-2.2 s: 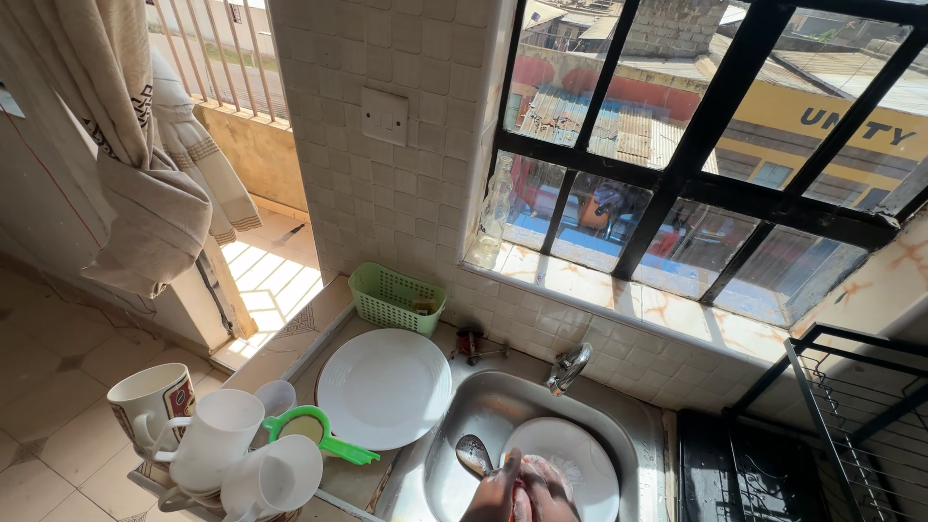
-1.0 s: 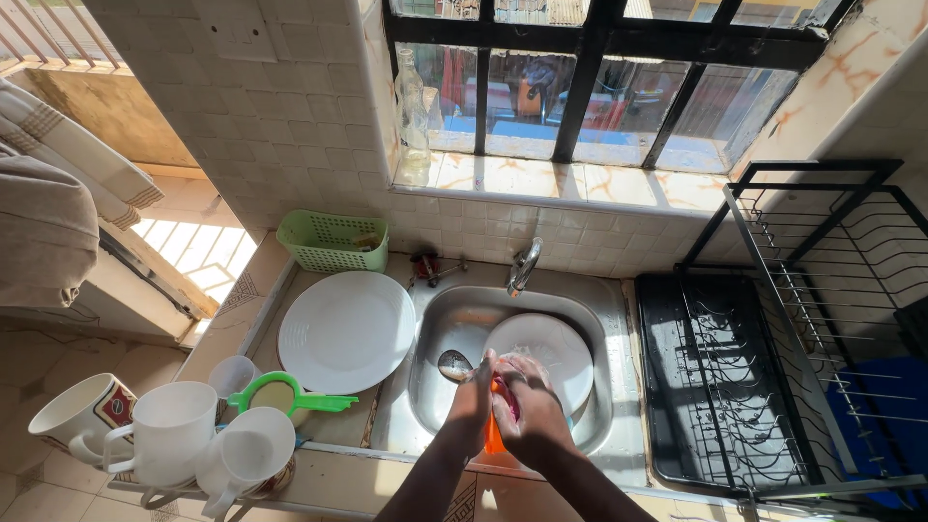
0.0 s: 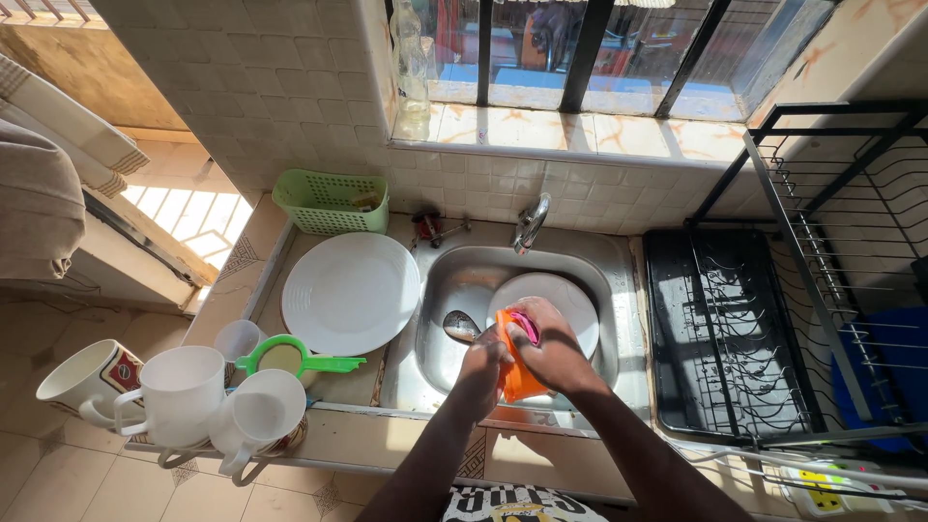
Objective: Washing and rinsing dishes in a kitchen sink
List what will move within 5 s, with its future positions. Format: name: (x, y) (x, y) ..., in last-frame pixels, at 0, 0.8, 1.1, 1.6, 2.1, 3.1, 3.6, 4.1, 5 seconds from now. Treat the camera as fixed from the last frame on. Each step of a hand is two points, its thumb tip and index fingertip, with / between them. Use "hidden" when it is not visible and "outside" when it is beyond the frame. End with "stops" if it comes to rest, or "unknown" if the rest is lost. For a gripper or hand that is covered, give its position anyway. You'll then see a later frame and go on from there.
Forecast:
orange plastic container: (513, 360) (506, 350) (511, 347) (507, 353) (495, 332) (498, 357) (520, 360) (532, 353) (508, 326)
pink scouring cloth: (525, 326) (506, 351) (519, 315) (518, 322) (506, 322) (504, 347) (542, 323) (541, 301) hidden
left hand: (507, 352)/(511, 342) (495, 311)/(512, 319) (517, 329)/(520, 331) (509, 325)/(508, 319) (497, 295)/(506, 305) (492, 316)/(514, 324) (499, 331)/(498, 341) (507, 328)/(507, 326) (482, 305)/(507, 328)
right hand: (510, 325)/(507, 310) (502, 351)/(499, 335) (514, 312)/(513, 302) (506, 313)/(506, 309) (500, 321)/(497, 303) (501, 342)/(498, 321) (533, 312)/(522, 307) (552, 304)/(527, 301) (493, 346)/(486, 328)

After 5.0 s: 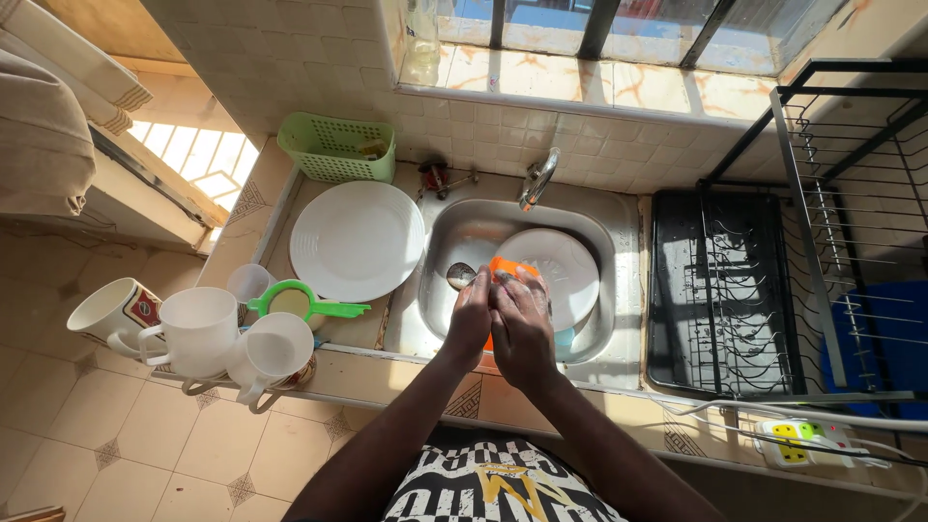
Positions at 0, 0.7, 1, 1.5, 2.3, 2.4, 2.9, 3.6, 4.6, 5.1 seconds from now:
orange plastic container: (509, 287) (482, 306) (486, 302) (501, 295) (492, 279) (485, 278) (511, 301) (507, 310) (496, 275) (498, 278)
pink scouring cloth: hidden (487, 288) (498, 273) (505, 271) (516, 267) (517, 267) hidden hidden hidden hidden
left hand: (485, 265)/(508, 289) (493, 300)/(493, 302) (497, 294)/(491, 315) (482, 288)/(492, 309) (487, 306)/(490, 284) (486, 303)/(489, 284) (494, 305)/(482, 294) (467, 270)/(477, 284) (461, 266)/(498, 281) (463, 261)/(492, 272)
right hand: (494, 305)/(488, 288) (495, 296)/(483, 275) (498, 274)/(493, 257) (520, 271)/(501, 268) (514, 263)/(494, 279) (511, 272)/(500, 280) (537, 268)/(521, 270) (537, 273)/(517, 279) (492, 300)/(501, 285) (482, 325)/(477, 316)

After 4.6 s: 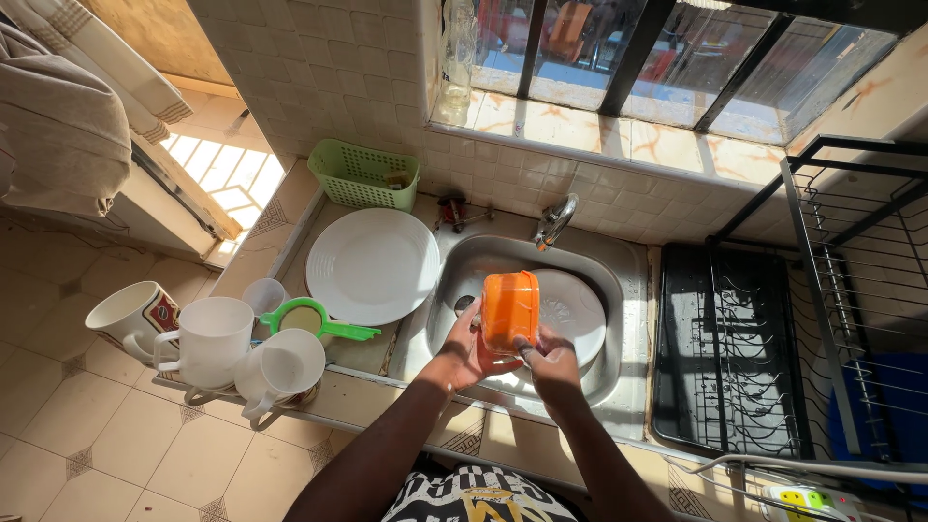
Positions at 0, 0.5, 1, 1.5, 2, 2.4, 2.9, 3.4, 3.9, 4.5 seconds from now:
left hand: (475, 300)/(510, 318) (479, 295)/(506, 308) (473, 292)/(503, 299) (479, 276)/(514, 287) (488, 287)/(522, 301) (489, 296)/(522, 308) (470, 289)/(505, 297) (455, 282)/(493, 287) (469, 292)/(500, 296) (479, 292)/(510, 304)
right hand: (506, 336)/(514, 321) (492, 361)/(487, 352) (488, 360)/(480, 356) (476, 365)/(489, 361) (486, 307)/(480, 305) (488, 305)/(493, 296) (487, 351)/(483, 338) (471, 362)/(466, 347) (475, 377)/(470, 367) (473, 387)/(472, 373)

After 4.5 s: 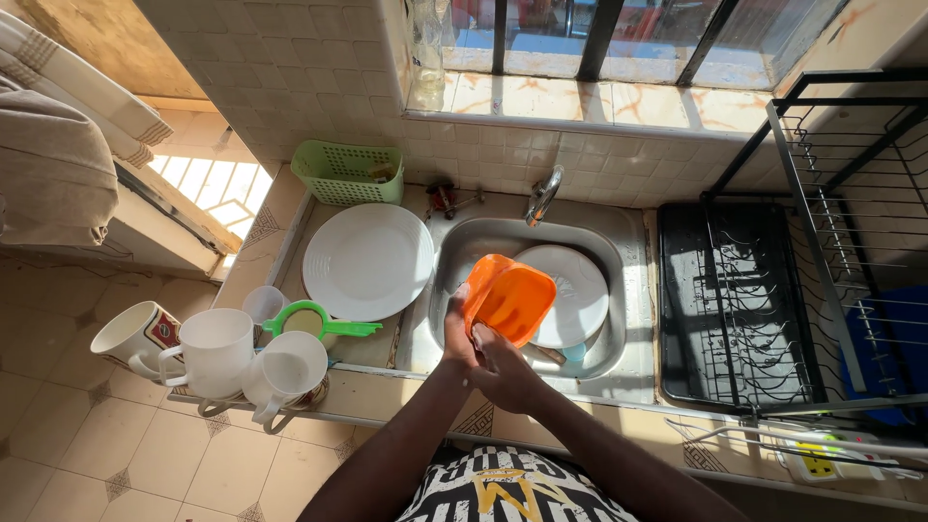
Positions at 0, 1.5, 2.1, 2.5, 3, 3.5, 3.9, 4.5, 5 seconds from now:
orange plastic container: (509, 299) (508, 308) (508, 305) (514, 315) (510, 307) (501, 306) (499, 308) (506, 315) (508, 321)
pink scouring cloth: hidden hidden hidden (488, 351) (484, 345) (476, 352) (481, 358) (511, 343) (504, 348)
left hand: (469, 278)/(504, 286) (468, 292)/(501, 293) (468, 291)/(495, 293) (474, 299)/(505, 303) (471, 292)/(501, 295) (458, 293)/(489, 295) (452, 306)/(486, 295) (462, 290)/(505, 301) (474, 308)/(501, 309)
right hand: (476, 373)/(474, 359) (520, 368)/(503, 352) (502, 373)/(483, 342) (489, 372)/(466, 335) (489, 378)/(478, 350) (480, 379)/(472, 350) (473, 359)/(474, 345) (530, 380)/(508, 366) (490, 367)/(482, 358)

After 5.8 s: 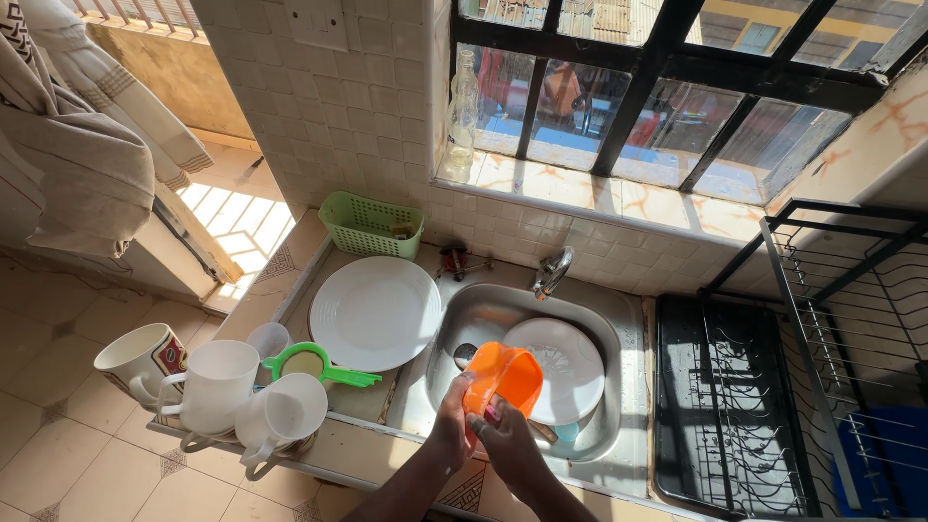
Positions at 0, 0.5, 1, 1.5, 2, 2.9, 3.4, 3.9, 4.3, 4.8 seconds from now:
orange plastic container: (502, 381) (512, 376) (517, 373) (514, 371) (515, 368) (504, 369) (504, 369) (509, 367) (504, 369) (525, 372)
pink scouring cloth: (490, 418) (512, 398) (494, 410) (491, 406) (494, 398) (494, 394) (486, 400) (481, 408) (473, 414) (503, 403)
left hand: (472, 372)/(494, 366) (481, 383)/(497, 357) (476, 352)/(512, 359) (465, 345)/(507, 354) (465, 343)/(508, 351) (461, 344)/(499, 355) (458, 347)/(499, 356) (465, 343)/(498, 350) (463, 346)/(497, 354) (481, 367)/(503, 361)
right hand: (469, 415)/(468, 415) (493, 395)/(497, 403) (496, 434)/(485, 425) (492, 443)/(484, 427) (500, 440)/(490, 433) (497, 423)/(483, 396) (485, 444)/(479, 419) (487, 441)/(477, 426) (473, 438)/(474, 428) (481, 404)/(477, 399)

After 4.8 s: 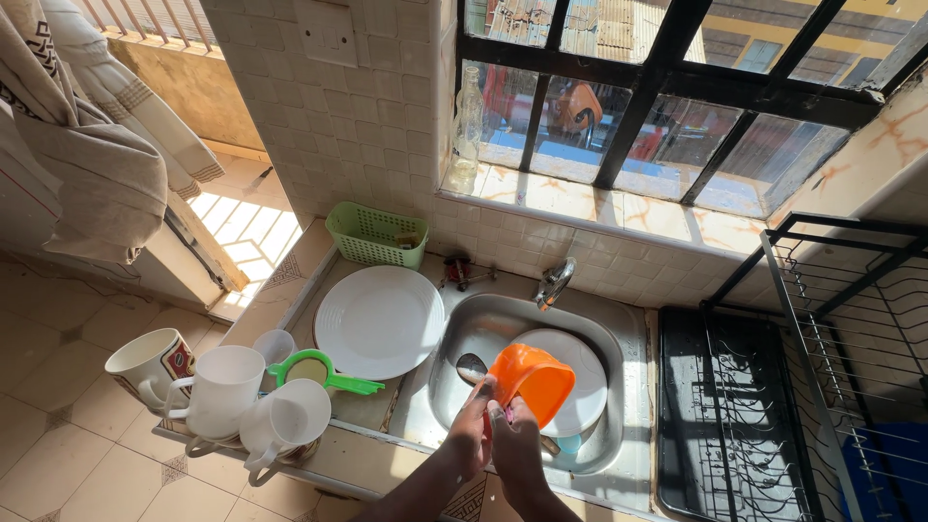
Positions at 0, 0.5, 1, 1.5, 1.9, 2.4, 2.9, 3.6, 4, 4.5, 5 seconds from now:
orange plastic container: (531, 383) (511, 381) (515, 383) (513, 399) (507, 400) (506, 388) (514, 384) (503, 399) (505, 407) (507, 401) (517, 407)
pink scouring cloth: (509, 415) (503, 410) (485, 429) (484, 436) (487, 430) (492, 422) (496, 430) (501, 440) (523, 408) (505, 408) (509, 400)
left hand: (487, 377)/(509, 372) (466, 362)/(507, 368) (471, 360)/(508, 376) (479, 377)/(507, 387) (473, 378)/(506, 386) (479, 381)/(500, 385) (479, 372)/(502, 379) (489, 397)/(479, 380) (493, 407)/(481, 389) (492, 406)/(481, 386) (500, 423)/(489, 407)
right hand: (487, 415)/(483, 410) (503, 439)/(493, 414) (470, 441)/(477, 427) (497, 421)/(460, 415) (469, 468)/(480, 444) (515, 398)/(491, 387) (500, 423)/(501, 418) (503, 456)/(501, 450) (525, 405)/(522, 381) (511, 427)/(515, 417) (496, 428)/(504, 410)

